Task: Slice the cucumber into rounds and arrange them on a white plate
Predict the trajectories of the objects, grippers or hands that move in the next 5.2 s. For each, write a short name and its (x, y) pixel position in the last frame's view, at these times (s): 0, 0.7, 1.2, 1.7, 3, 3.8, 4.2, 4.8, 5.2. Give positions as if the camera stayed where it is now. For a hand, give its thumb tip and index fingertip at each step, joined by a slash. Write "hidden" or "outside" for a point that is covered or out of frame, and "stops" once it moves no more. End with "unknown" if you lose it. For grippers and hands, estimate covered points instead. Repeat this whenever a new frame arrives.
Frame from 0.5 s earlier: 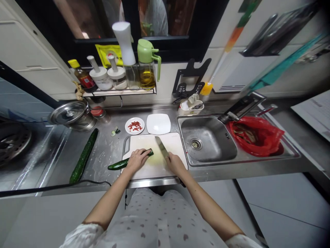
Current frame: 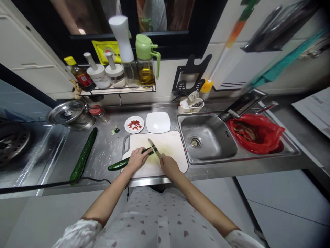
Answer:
kitchen knife with black handle: (160, 158) (159, 158) (161, 161) (158, 157) (159, 159) (157, 157) (155, 154) (158, 159) (155, 153)
right hand: (162, 159)/(161, 159) (161, 160)/(160, 159) (163, 164)/(162, 163) (161, 159)/(159, 159) (162, 161)/(159, 161) (160, 159)/(158, 159) (158, 157)/(156, 155) (161, 162)/(160, 162) (156, 155)/(154, 153)

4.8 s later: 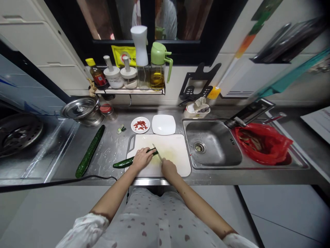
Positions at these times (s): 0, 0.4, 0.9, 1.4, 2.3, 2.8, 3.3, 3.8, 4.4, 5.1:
kitchen knife with black handle: (162, 161) (159, 154) (162, 160) (166, 164) (175, 159) (174, 159) (174, 159) (180, 159) (179, 158) (170, 157)
round cucumber slice: hidden hidden hidden hidden (160, 152) (159, 153) (154, 144) (140, 138) stops
left hand: (152, 155)/(155, 150) (152, 155)/(155, 150) (152, 155)/(155, 150) (152, 155)/(155, 149) (156, 149)/(155, 144) (159, 154)/(158, 150) (152, 143)/(152, 142) (139, 138)/(138, 137) (138, 137)/(138, 137) (152, 150)/(153, 148)
right hand: (165, 164)/(163, 163) (160, 156)/(158, 155) (165, 164)/(162, 162) (169, 167)/(168, 167) (173, 160)/(170, 155) (173, 160)/(169, 156) (174, 161)/(171, 155) (181, 160)/(179, 156) (179, 160)/(178, 157) (169, 157)/(169, 158)

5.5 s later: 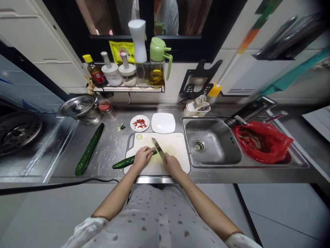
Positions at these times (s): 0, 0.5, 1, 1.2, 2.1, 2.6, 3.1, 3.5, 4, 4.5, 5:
right hand: (165, 158)/(165, 158) (164, 159)/(163, 158) (165, 163)/(163, 159) (167, 166)/(164, 162) (163, 158)/(159, 154) (164, 162)/(161, 157) stops

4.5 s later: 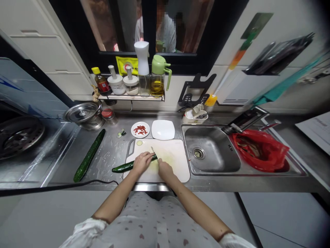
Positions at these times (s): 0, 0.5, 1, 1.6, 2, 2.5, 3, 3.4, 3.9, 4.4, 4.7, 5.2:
kitchen knife with black handle: (160, 163) (160, 162) (159, 160) (163, 169) (168, 167) (172, 165) (173, 167) (175, 166) (177, 167) (177, 166) (177, 166) (176, 163)
round cucumber slice: hidden hidden hidden hidden (161, 157) (160, 156) (159, 159) (149, 147) (142, 143) stops
left hand: (152, 157)/(154, 154) (152, 157)/(155, 154) (152, 157)/(154, 154) (152, 157)/(154, 154) (151, 155)/(151, 152) (151, 153)/(152, 148) (160, 160)/(159, 156) (148, 147)/(148, 146) (138, 144)/(139, 141) (140, 143)/(140, 142) (141, 143)/(141, 142) (143, 148)/(143, 145)
right hand: (162, 167)/(159, 163) (163, 167)/(159, 164) (161, 165)/(158, 161) (165, 173)/(162, 169) (171, 170)/(168, 166) (172, 166)/(168, 162) (171, 168)/(167, 163) (175, 169)/(172, 163) (177, 169)/(175, 164) (176, 169)/(174, 163) (176, 168)/(174, 163) (175, 164)/(174, 164)

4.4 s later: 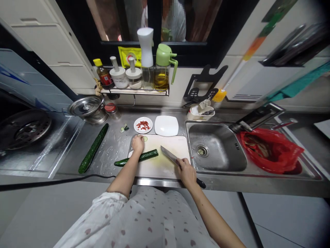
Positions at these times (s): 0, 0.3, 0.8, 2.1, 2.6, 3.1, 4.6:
kitchen knife with black handle: (179, 163) (179, 163) (178, 160) (164, 160) (164, 164) (166, 166) (162, 162)
left hand: (142, 138)/(143, 137) (144, 138)/(143, 138) (145, 144)/(145, 141) (155, 155)/(157, 153) stops
right hand: (179, 166)/(177, 160) (178, 165)/(176, 160) (177, 161)/(176, 161) (165, 162)/(163, 159) (166, 168)/(163, 163) (167, 171)/(164, 165) (164, 165)/(161, 159)

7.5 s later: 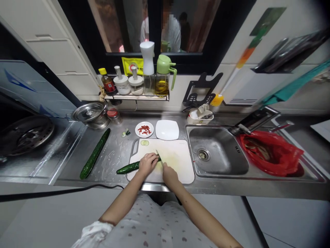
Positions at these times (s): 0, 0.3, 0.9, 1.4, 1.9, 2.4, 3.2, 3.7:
kitchen knife with black handle: (164, 167) (164, 166) (162, 162) (168, 164) (172, 162) (174, 164) (178, 164) (181, 164)
round cucumber slice: hidden hidden hidden (160, 154) (159, 155) (158, 156) (151, 147) (149, 144)
left hand: (157, 159)/(159, 158) (157, 159)/(159, 157) (157, 159)/(159, 158) (156, 159)/(158, 156) (150, 156)/(151, 154) (154, 152)/(154, 148) (150, 147)/(150, 147) (147, 144)/(147, 142)
right hand: (167, 171)/(164, 168) (167, 170)/(163, 166) (163, 164)/(161, 161) (169, 167)/(166, 164) (173, 164)/(169, 159) (173, 165)/(169, 160) (178, 166)/(175, 160) (180, 167)/(179, 161)

